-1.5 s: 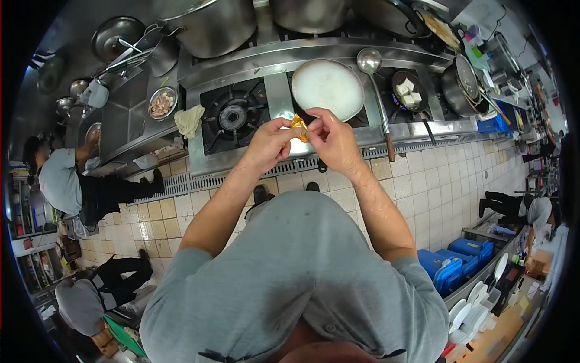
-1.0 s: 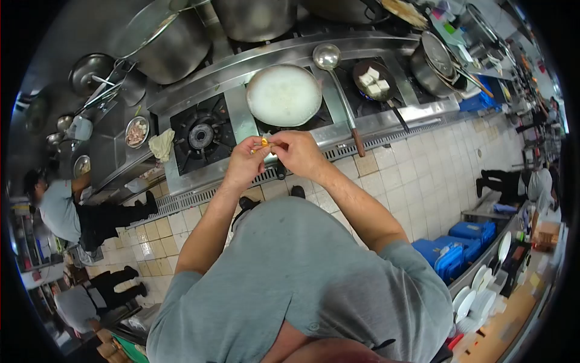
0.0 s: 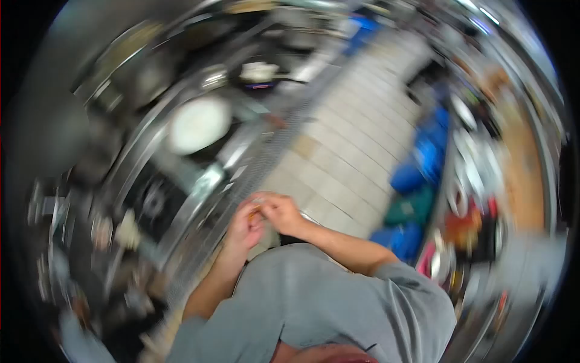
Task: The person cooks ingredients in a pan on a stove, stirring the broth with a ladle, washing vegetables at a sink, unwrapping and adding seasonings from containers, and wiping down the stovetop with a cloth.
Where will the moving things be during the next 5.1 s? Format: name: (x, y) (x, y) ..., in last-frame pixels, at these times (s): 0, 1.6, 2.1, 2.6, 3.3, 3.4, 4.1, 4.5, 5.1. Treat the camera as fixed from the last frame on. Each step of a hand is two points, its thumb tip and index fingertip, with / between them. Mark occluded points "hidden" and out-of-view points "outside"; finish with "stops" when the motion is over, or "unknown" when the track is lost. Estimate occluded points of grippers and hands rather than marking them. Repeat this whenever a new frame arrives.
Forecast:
steel ladle with wooden handle: (243, 100) (243, 100) (243, 100) (243, 100) (245, 99) (250, 96) (423, 187) (422, 208) (440, 200)
small metal spoon: hidden hidden hidden hidden hidden hidden (426, 326) (431, 333) (442, 312)
left hand: (255, 200)/(255, 199) outside outside (350, 277)/(346, 283) (277, 104)/(280, 108) (296, 113)/(295, 119) (446, 194)/(449, 195) (464, 217)/(459, 214) (485, 211)/(480, 211)
right hand: (263, 203)/(256, 194) (248, 349)/(246, 346) outside (324, 336)/(324, 332) (342, 279)/(343, 274) (334, 295)/(332, 298) (428, 328)/(426, 328) (435, 338)/(433, 336) (444, 316)/(443, 315)

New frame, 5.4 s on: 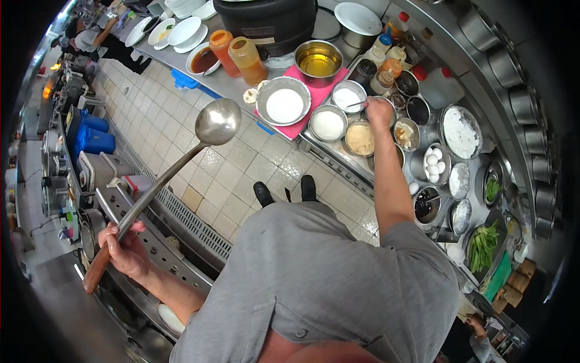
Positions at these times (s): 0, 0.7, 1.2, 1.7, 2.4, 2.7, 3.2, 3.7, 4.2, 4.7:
steel ladle with wooden handle: (168, 175) (206, 157) (217, 154) (228, 150) (256, 134) (296, 130) (337, 143) (367, 171) (142, 333) outside
small metal spoon: (356, 103) (364, 95) (357, 99) (367, 100) (344, 128) (361, 124) (369, 142) (381, 125) hidden hidden
left hand: (107, 236)/(114, 224) (133, 204)/(141, 193) (142, 196)/(151, 187) (159, 184)/(167, 176) (205, 160)/(207, 155) (244, 146)/(243, 144) (294, 157)/(287, 156) (312, 165)/(308, 166) (184, 252)/(176, 246) (183, 325)/(176, 326)
right hand: (369, 95)/(369, 97) (384, 96)/(380, 96) (377, 94)/(374, 96) (391, 99)/(388, 99) (361, 122)/(358, 123) (386, 116)/(380, 116) (382, 136)/(380, 137) (409, 130)/(405, 128) (259, 180)/(256, 178) (156, 313)/(158, 310)

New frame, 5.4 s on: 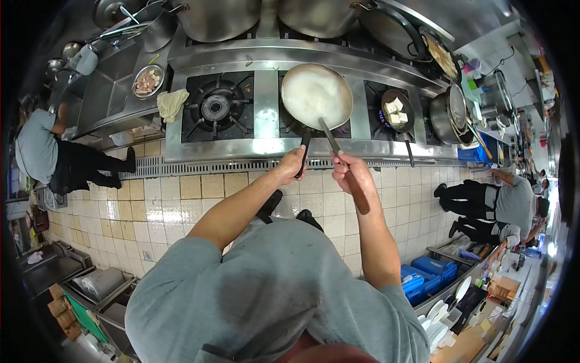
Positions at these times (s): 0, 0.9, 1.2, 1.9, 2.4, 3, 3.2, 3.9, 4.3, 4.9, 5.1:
steel ladle with wooden handle: (333, 143) (348, 131) (338, 146) (357, 139) (339, 138) (335, 150) (333, 151) (334, 150) (342, 159) (337, 150) (337, 152)
left hand: (302, 143)/(307, 156) (303, 152)/(306, 162) (300, 156)/(300, 166) (284, 156)/(286, 163) (203, 210)/(202, 213) (221, 182)/(220, 183) (222, 185)/(221, 186) (221, 190)/(221, 191) (215, 197)/(214, 200) (217, 195)/(217, 196) (215, 200)/(215, 202)
right hand: (339, 151)/(334, 152) (349, 147)/(353, 137) (346, 158)/(341, 158) (355, 159)/(351, 153) (340, 150)/(338, 150) (344, 161)/(336, 159) (340, 165)/(333, 162) (334, 170)/(333, 164) (342, 187)/(343, 179) (339, 159)/(336, 163) (340, 166)/(338, 168)

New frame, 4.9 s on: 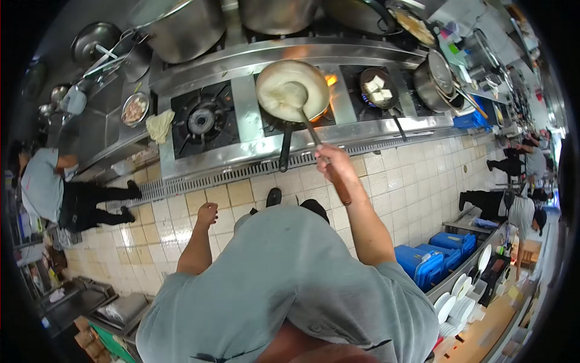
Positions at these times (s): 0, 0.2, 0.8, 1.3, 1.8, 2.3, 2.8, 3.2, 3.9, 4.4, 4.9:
steel ladle with wooden handle: (314, 136) (314, 138) (317, 144) (322, 143) (324, 137) (317, 132) (319, 124) (322, 131) (327, 133) (294, 143) (268, 151)
left hand: (216, 203)/(216, 204) (215, 208)/(215, 210) (219, 200)/(219, 201) (222, 202)/(222, 204) (222, 200)/(222, 202) (216, 202)/(216, 203) (214, 222)/(214, 223) (221, 243)/(220, 243) (212, 257)/(212, 256) (187, 266)/(189, 265) (179, 281)/(180, 278)
right hand: (318, 145)/(317, 150) (320, 151)/(318, 154) (323, 162)/(321, 160) (327, 160)/(325, 161) (329, 153)/(327, 156) (318, 154)/(319, 142) (321, 144)/(326, 133) (327, 145)/(326, 144) (332, 157)/(335, 140) (298, 152)/(299, 153) (271, 159)/(272, 160)

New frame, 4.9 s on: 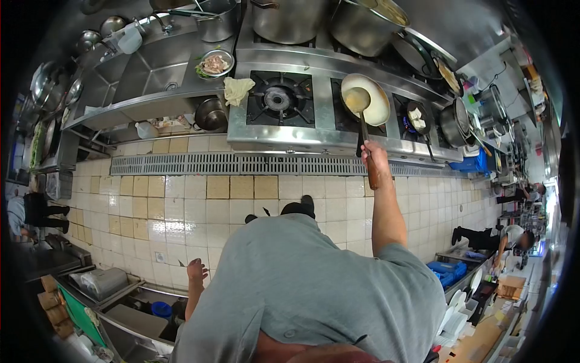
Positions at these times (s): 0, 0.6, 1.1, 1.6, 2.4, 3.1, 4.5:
steel ladle with wooden handle: (365, 132) (359, 133) (339, 114) (317, 91) (165, 49) (144, 47) (148, 52)
left hand: (201, 256)/(200, 254) (164, 189)/(165, 190) (134, 142)/(136, 143) (159, 41)/(160, 34) (162, 34)/(165, 33) (161, 56)/(169, 49) (166, 56)/(170, 55)
right hand: (367, 139)/(365, 141) (354, 147)/(356, 140) (329, 128)/(334, 125) (319, 97)/(313, 95) (156, 53)/(162, 58) (143, 49)/(143, 52) (147, 55)/(147, 58)

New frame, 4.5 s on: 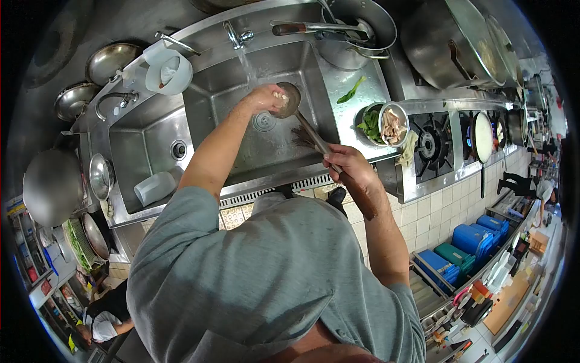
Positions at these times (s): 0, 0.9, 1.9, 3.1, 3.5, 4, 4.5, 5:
steel ladle with wooden handle: (319, 142) (324, 146) (334, 156) (325, 150) (335, 142) (454, 198) (494, 184) (528, 126)
left hand: (282, 98)/(283, 93) (284, 99)/(283, 95) (288, 112)/(293, 105) (298, 87)/(290, 84) (309, 69)/(305, 62) (251, 69)/(249, 68) (242, 65)/(244, 65) (231, 63)/(232, 62)
right hand: (327, 153)/(327, 157) (334, 159)/(327, 155) (347, 172)/(338, 162) (328, 167)/(327, 166) (337, 165)/(338, 159) (458, 226)/(452, 225) (490, 188)/(489, 185) (523, 142)/(526, 127)

